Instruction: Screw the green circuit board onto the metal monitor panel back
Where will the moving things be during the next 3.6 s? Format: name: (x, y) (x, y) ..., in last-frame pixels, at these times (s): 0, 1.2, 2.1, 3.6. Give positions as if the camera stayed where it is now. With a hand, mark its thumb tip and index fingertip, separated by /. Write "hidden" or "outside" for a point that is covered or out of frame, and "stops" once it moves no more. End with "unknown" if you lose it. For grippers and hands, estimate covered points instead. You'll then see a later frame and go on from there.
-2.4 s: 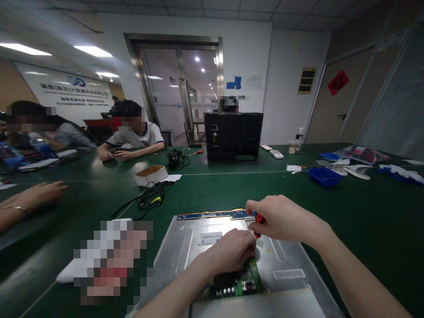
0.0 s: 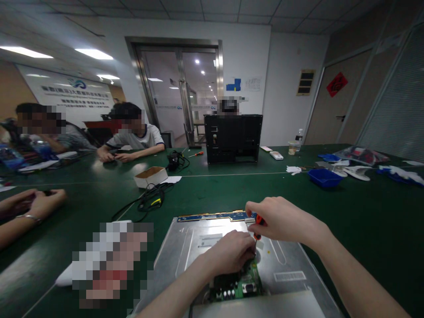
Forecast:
orange-handled screwdriver: (258, 228) (258, 228) (261, 224) (283, 228)
left hand: (248, 256)/(249, 258) (248, 256)/(250, 259) (246, 258)/(249, 259) (242, 303)/(255, 307)
right hand: (253, 227)/(249, 219) (254, 229)/(247, 219) (256, 223)/(253, 215) (284, 217)/(287, 223)

